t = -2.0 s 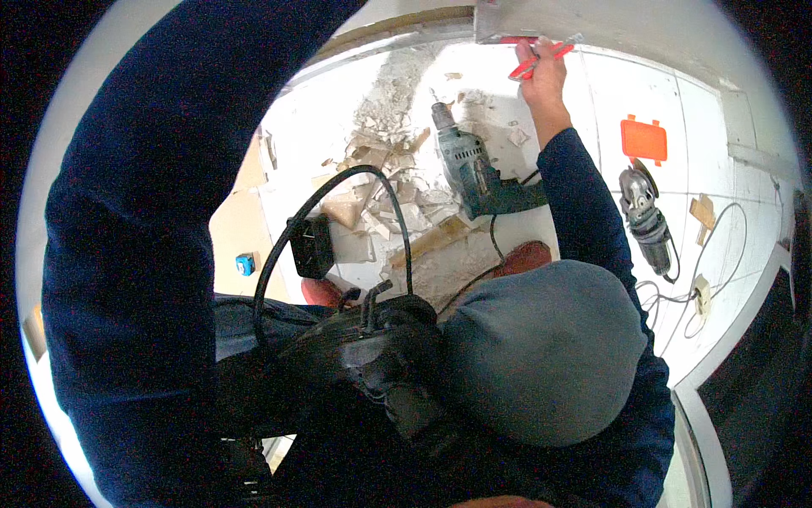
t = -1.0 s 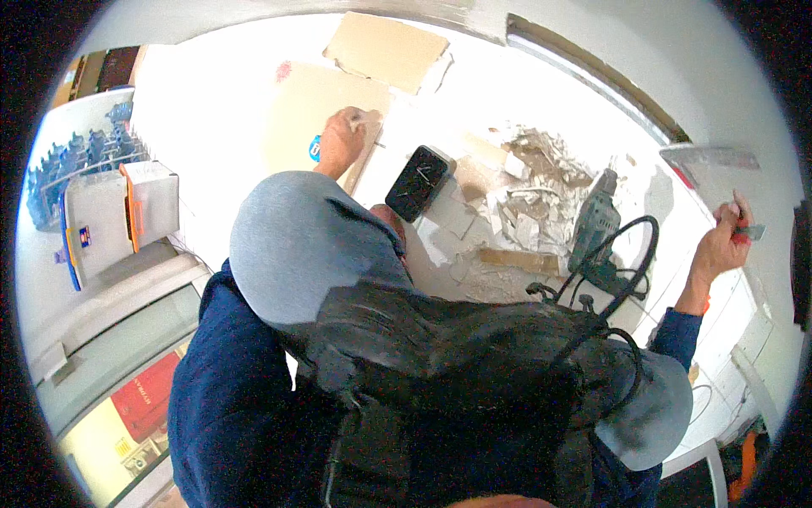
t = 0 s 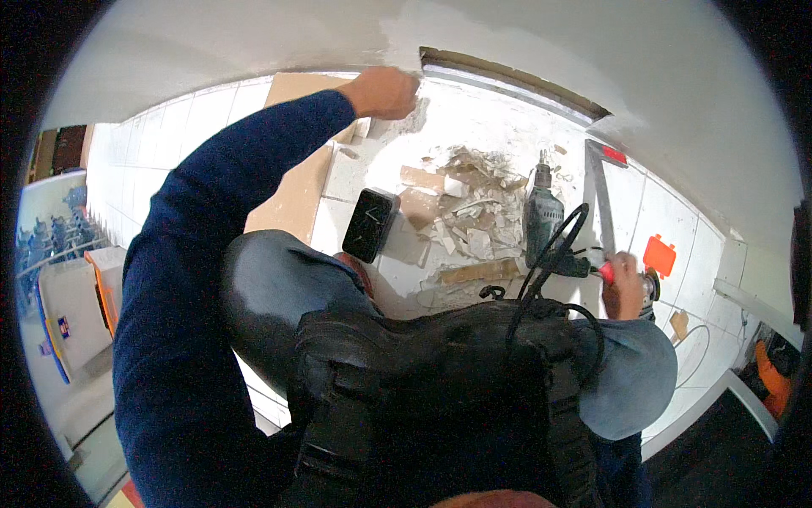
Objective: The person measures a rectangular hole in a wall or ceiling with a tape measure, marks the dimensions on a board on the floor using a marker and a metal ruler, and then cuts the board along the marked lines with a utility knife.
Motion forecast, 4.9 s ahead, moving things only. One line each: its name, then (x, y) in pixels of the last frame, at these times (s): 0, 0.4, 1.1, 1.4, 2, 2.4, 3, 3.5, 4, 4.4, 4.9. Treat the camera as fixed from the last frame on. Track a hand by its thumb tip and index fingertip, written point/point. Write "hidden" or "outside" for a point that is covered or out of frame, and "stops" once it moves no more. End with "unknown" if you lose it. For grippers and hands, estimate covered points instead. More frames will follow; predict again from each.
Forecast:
blue tape measure: hidden hidden (447, 153) (450, 73) (446, 70) (446, 78) (444, 76) (434, 77) (428, 74) (425, 75) (435, 99)
red utility knife: (606, 272) (580, 282) (572, 235) (559, 233) (574, 233) (572, 223) (482, 114) (452, 95) (441, 94) (432, 93) (433, 86)
left hand: (411, 101)/(406, 92) (424, 70)/(415, 69) (476, 127)/(469, 142) (435, 55)/(443, 52) (420, 48)/(434, 48) (433, 49)/(438, 49) (432, 52)/(439, 54) (444, 59)/(448, 68) (439, 59)/(442, 70) (435, 57)/(438, 64) (434, 59)/(438, 59)
right hand: (610, 276)/(612, 258) (576, 279)/(581, 268) (561, 227)/(558, 221) (544, 224)/(540, 219) (556, 225)/(551, 221) (560, 218)/(559, 213) (468, 89)/(467, 104) (455, 69)/(446, 73) (438, 68)/(435, 73) (426, 68)/(425, 71) (426, 61)/(421, 65)

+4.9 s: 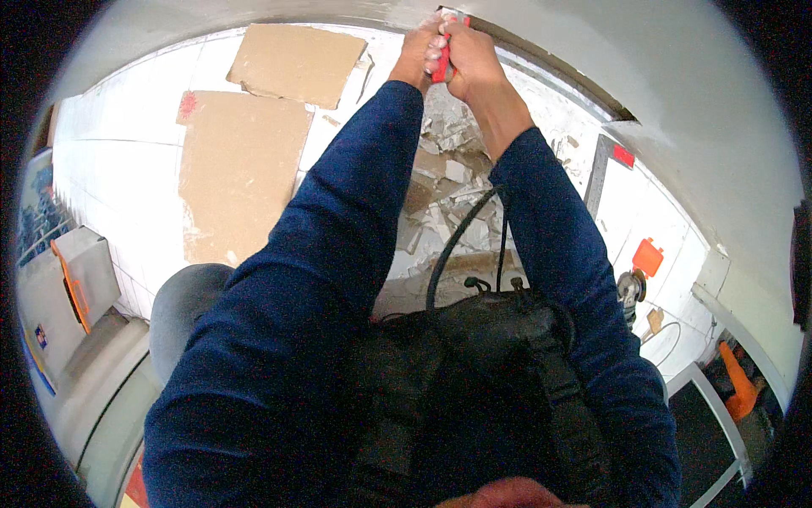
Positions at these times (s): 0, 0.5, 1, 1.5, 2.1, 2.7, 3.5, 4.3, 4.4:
blue tape measure: (446, 69) (450, 95) (453, 117) (505, 124) (487, 137) (307, 57) (362, 41) hidden hidden
red utility knife: (444, 53) (442, 63) (432, 52) (535, 52) (575, 160) (621, 191) (528, 291) (536, 286) (535, 286)
left hand: (445, 20)/(450, 21) (440, 22)/(447, 29) (453, 66)/(460, 62) (520, 116)/(516, 119) (548, 160)/(506, 154) (339, 50)/(329, 56) (381, 39)/(371, 40) stops
right hand: (440, 23)/(433, 28) (438, 30)/(433, 37) (433, 17)/(429, 30) (521, 72)/(517, 71) (561, 143)/(560, 144) (608, 189)/(601, 193) (518, 292)/(530, 282) stops

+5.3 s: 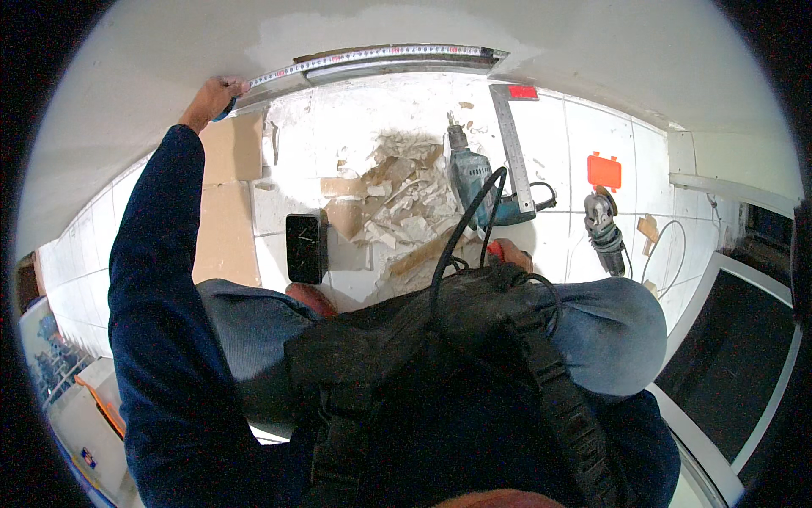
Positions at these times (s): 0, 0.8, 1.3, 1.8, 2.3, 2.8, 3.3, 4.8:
blue tape measure: (225, 108) hidden hidden (221, 115) (228, 104) (240, 102) (246, 99) (179, 143)
red utility knife: (496, 251) (503, 247) (504, 244) (498, 249) (499, 249) (507, 241) (550, 204) (446, 74)
left hand: (246, 89)/(237, 94) (262, 71)/(252, 79) (256, 74)/(245, 83) (242, 87)/(235, 96) (249, 79)/(239, 88) (251, 85)/(242, 91) (254, 81)/(246, 87) (190, 117)/(189, 124)
right hand: (488, 257)/(494, 245) (498, 257)/(504, 244) (502, 256)/(507, 244) (488, 254)/(494, 243) (487, 253)/(493, 242) (584, 152)/(590, 147) (545, 186)/(549, 175) (451, 52)/(450, 59)

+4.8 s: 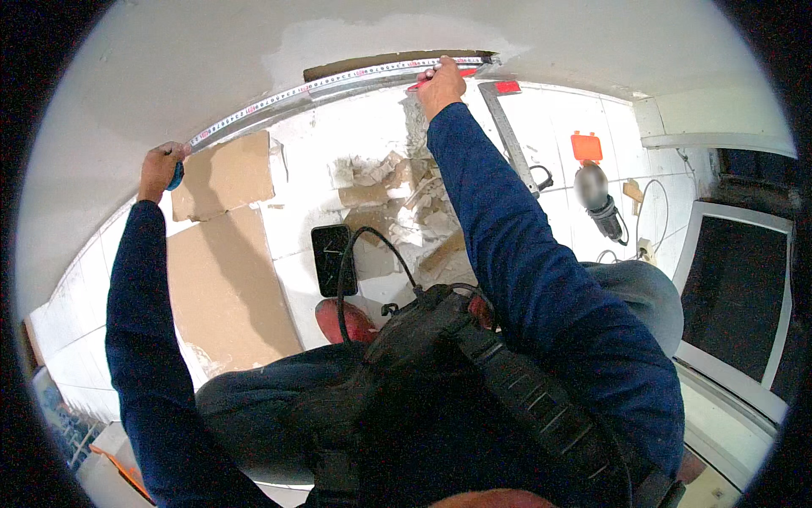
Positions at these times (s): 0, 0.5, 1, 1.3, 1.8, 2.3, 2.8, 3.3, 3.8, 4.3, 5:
blue tape measure: (175, 174) (181, 162) (173, 145) (177, 133) (178, 137) (173, 236) (169, 281) (171, 270) (173, 261) (175, 252) (176, 251)
red utility knife: (441, 79) (440, 77) (444, 71) (450, 72) (447, 75) (380, 135) (316, 119) (316, 115) (315, 114) (316, 110) (327, 106)
left hand: (185, 145)/(183, 154) (185, 137)/(183, 140) (190, 133)/(185, 131) (186, 124)/(183, 132) (190, 132)/(184, 138) (189, 217)/(185, 218) (183, 262)/(181, 262) (184, 250)/(182, 250) (190, 241)/(187, 242) (190, 236)/(188, 237) (192, 235)/(190, 234)
right hand: (444, 58)/(444, 64) (440, 55)/(439, 61) (443, 53)/(444, 59) (447, 52)/(448, 57) (445, 53)/(444, 59) (382, 99)/(380, 108) (313, 93)/(304, 106) (311, 84)/(303, 98) (310, 85)/(301, 99) (308, 82)/(301, 96) (318, 81)/(322, 86)

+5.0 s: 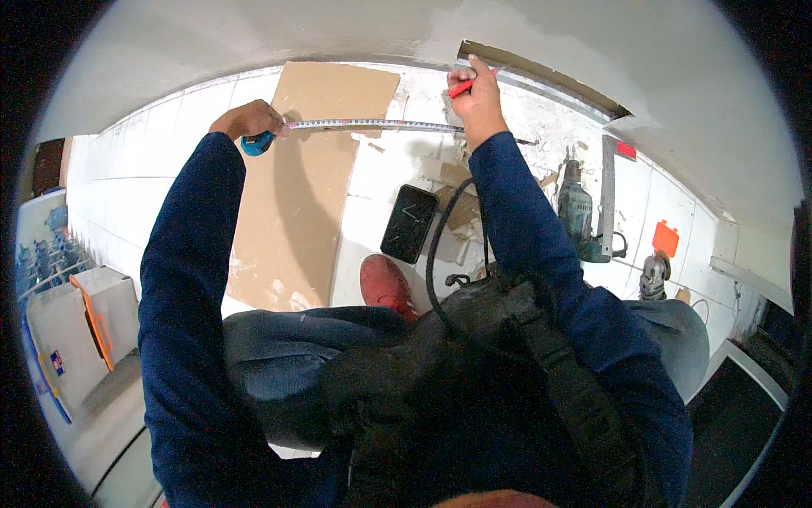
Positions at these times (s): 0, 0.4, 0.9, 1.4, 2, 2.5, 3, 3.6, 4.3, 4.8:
blue tape measure: (258, 142) (256, 147) (307, 101) (358, 82) (365, 84) (361, 81) (343, 71) (363, 63) (366, 60) (304, 106)
red utility knife: (467, 84) (459, 65) (516, 141) (497, 173) (498, 168) (529, 157) (549, 113) (564, 110) (568, 108) (470, 127)
left hand: (282, 135)/(279, 133) (282, 137)/(278, 135) (339, 87)/(327, 93) (389, 71)/(371, 77) (389, 71)/(375, 72) (383, 72)/(371, 77) (381, 59)/(362, 65) (392, 48)/(368, 45) (388, 40)/(371, 45) (333, 91)/(319, 98)
right hand: (469, 58)/(470, 64) (463, 42)/(465, 47) (516, 120)/(510, 133) (486, 156)/(486, 170) (488, 155)/(490, 168) (523, 138)/(522, 132) (573, 95)/(568, 97) (575, 90)/(575, 93) (581, 90)/(581, 94) (468, 89)/(465, 107)

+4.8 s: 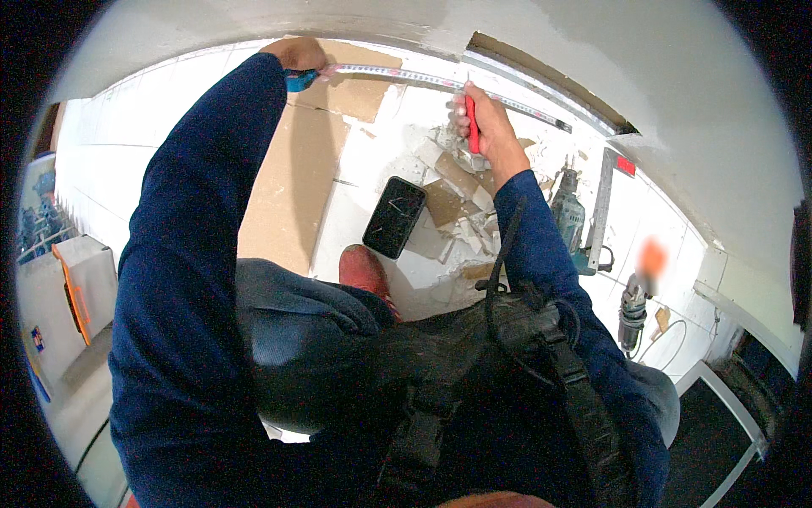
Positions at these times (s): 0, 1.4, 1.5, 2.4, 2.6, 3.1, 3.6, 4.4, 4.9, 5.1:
blue tape measure: (299, 79) (278, 94) (285, 92) (300, 123) (305, 110) (308, 117) (312, 121) (317, 117) stops
red utility knife: (472, 122) (461, 88) (466, 88) (587, 168) (578, 156) (594, 150) (600, 155) (608, 154) (596, 154) (598, 154)
left hand: (332, 67)/(316, 72) (308, 83)/(297, 86) (309, 80)/(295, 85) (333, 110)/(318, 122) (348, 100)/(325, 111) (348, 103)/(327, 114) (350, 110)/(332, 118) (351, 108)/(336, 117) stops
right hand: (476, 82)/(471, 101) (470, 40)/(457, 59) (470, 36)/(459, 55) (591, 153)/(580, 157) (583, 141)/(576, 145) (600, 138)/(591, 141) (605, 139)/(599, 143) (614, 136)/(608, 141) (603, 137)/(598, 141) (602, 138)/(597, 143)

